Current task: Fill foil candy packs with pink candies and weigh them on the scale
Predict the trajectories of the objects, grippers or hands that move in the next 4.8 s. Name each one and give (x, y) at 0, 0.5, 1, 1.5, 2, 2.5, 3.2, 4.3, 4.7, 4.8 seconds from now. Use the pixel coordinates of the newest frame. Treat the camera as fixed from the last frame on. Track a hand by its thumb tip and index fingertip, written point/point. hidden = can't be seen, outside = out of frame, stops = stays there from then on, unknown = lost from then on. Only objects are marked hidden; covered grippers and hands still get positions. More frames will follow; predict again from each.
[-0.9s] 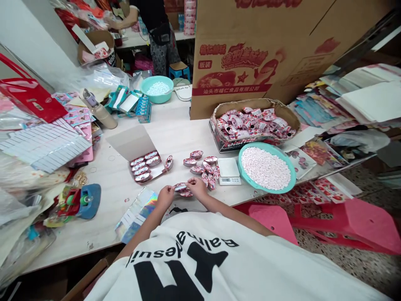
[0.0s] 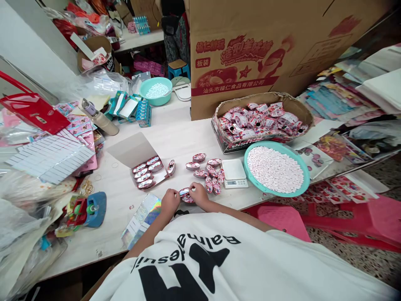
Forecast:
holographic sticker sheet: (142, 218) (142, 218) (142, 218) (142, 218) (142, 218) (142, 218) (154, 211) (172, 221) (165, 214) (160, 208)
left hand: (177, 192)/(177, 194) (178, 193)/(178, 195) (178, 193)/(178, 195) (179, 194)/(178, 196) (180, 194)/(181, 189) (172, 197)/(174, 194) (144, 227)/(145, 221) (161, 220)/(162, 212) (149, 220)/(150, 211) (141, 217)/(141, 211)
right hand: (191, 190)/(190, 190) (191, 190)/(189, 190) (191, 190)/(189, 190) (190, 188)/(189, 188) (187, 188)/(187, 188) (185, 187)/(187, 187) (173, 213)/(161, 202) (181, 213)/(178, 212) (172, 207)/(171, 212) (173, 211)/(173, 215)

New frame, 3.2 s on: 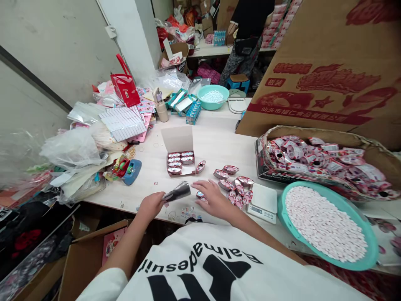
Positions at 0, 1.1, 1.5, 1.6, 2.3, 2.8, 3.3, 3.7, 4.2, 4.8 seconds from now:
holographic sticker sheet: (177, 192) (192, 205) (186, 199) (183, 191) (162, 199) stops
left hand: (165, 200)/(167, 197) (193, 197)/(193, 193) (182, 193)/(182, 187) (174, 188)/(174, 185) (218, 202)/(216, 206) (214, 205)/(210, 205) (209, 200)/(207, 204) (205, 196)/(205, 197) (206, 196)/(205, 198) (208, 200)/(204, 199)
right hand: (197, 200)/(190, 186) (210, 202)/(208, 198) (204, 193)/(203, 195) (204, 195)/(204, 199) (227, 202)/(229, 204) (220, 203)/(221, 207) (218, 202)/(218, 205) (215, 200)/(214, 202) (216, 201)/(215, 203) (213, 202)/(211, 201)

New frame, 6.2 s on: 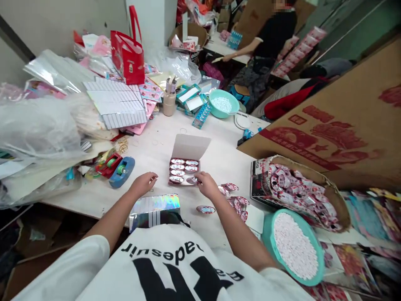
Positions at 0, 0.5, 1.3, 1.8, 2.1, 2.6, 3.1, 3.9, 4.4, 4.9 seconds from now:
pink strawberry display box: (184, 169) (184, 169) (184, 169) (184, 169) (184, 169) (187, 171) (184, 170) (184, 179) stops
pink foil candy pack: (206, 209) (206, 209) (201, 211) (184, 184) (189, 181) (191, 182) (191, 182) hidden hidden hidden
left hand: (156, 180)/(158, 179) (183, 186)/(183, 178) (184, 179)/(186, 167) (181, 179)/(185, 168) (181, 179)/(186, 168) (180, 170)/(177, 162) (176, 167)/(171, 154) (175, 172)/(176, 161) (185, 175)/(186, 167) (178, 195)/(185, 175)
right hand: (199, 184)/(193, 177) (200, 184)/(195, 177) (210, 212)/(202, 200) (193, 185)/(189, 179) (197, 182)/(190, 175) (199, 172)/(196, 167) (196, 169)/(196, 158) (188, 170)/(188, 163) (187, 175)/(188, 166) (189, 192)/(188, 172)

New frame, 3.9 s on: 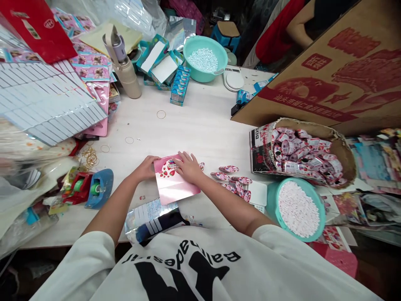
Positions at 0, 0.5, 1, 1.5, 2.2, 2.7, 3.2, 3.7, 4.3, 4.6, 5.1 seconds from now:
pink strawberry display box: (175, 178) (174, 177) (174, 176) (172, 171) (172, 173) (170, 178) (171, 173) (174, 172) stops
left hand: (160, 175)/(160, 160) (173, 175)/(173, 164) (171, 198)/(174, 174) (165, 187)/(161, 173) (161, 198)/(159, 184) (164, 211)/(164, 200) (174, 191)/(175, 173) (175, 186)/(181, 175) (173, 187)/(177, 175) (166, 186)/(172, 179) (167, 191)/(172, 180)
right hand: (175, 169)/(173, 159) (176, 174)/(175, 162) (183, 191)/(177, 168) (189, 179)/(181, 172) (176, 185)/(164, 179) (167, 190)/(162, 179) (188, 183)/(179, 172) (196, 180)/(188, 176) (191, 183)/(184, 177) (180, 183)/(170, 178) (181, 185)/(172, 182)

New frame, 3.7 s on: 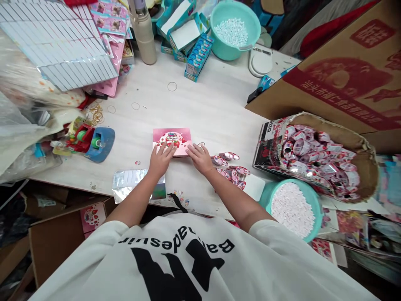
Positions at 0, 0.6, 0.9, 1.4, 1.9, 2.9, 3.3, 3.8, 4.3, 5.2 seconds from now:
pink strawberry display box: (172, 141) (171, 142) (171, 140) (172, 142) (174, 143) (121, 266) (81, 262) (104, 238) (93, 247) (93, 253)
open brown cardboard carton: (69, 234) (69, 234) (69, 234) (69, 234) (69, 234) (65, 281) (99, 245) (87, 248) (85, 250) (79, 265)
left hand: (170, 156)/(178, 147) (168, 157)/(175, 146) (161, 154)/(168, 149) (162, 160)/(169, 151) (164, 144)/(156, 134) outside/(84, 291) (92, 290)/(92, 287) (92, 284)/(88, 286) (92, 286)/(87, 287) unknown
right hand: (192, 156)/(185, 150) (186, 157)/(180, 150) (175, 154)/(167, 147) (176, 158)/(168, 153) (184, 136)/(194, 124) (110, 273)/(112, 236) (62, 270)/(68, 246) (89, 242)/(94, 236) (89, 260)/(95, 245) (148, 200)/(143, 187)

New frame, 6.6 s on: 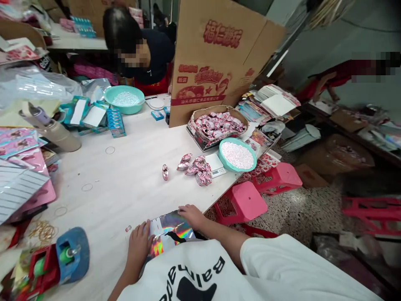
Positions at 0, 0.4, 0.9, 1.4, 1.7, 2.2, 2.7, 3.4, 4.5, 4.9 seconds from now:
holographic sticker sheet: (169, 232) (163, 230) (162, 232) (158, 238) (157, 241) (157, 242) (150, 241) (156, 237) stops
pair of pink foil candy packs: (204, 178) (204, 178) (205, 178) (201, 172) (202, 176) (202, 177) (203, 178) (187, 199) stops
left hand: (149, 235)/(150, 223) (142, 236)/(144, 225) (141, 243)/(141, 234) (141, 257)/(139, 256) (141, 261)/(137, 263) (134, 255)/(131, 252) (128, 274)/(126, 275) (164, 227)/(158, 232) (192, 201)/(190, 205) (188, 200)/(184, 200)
right hand: (185, 219)/(176, 214) (186, 218)/(176, 208) (196, 181)/(191, 175) (198, 181)/(203, 168) (201, 182)/(208, 169) (201, 183)/(208, 172) (201, 183)/(208, 172) (195, 202)/(185, 192) (197, 196)/(195, 198) (195, 195)/(194, 197)

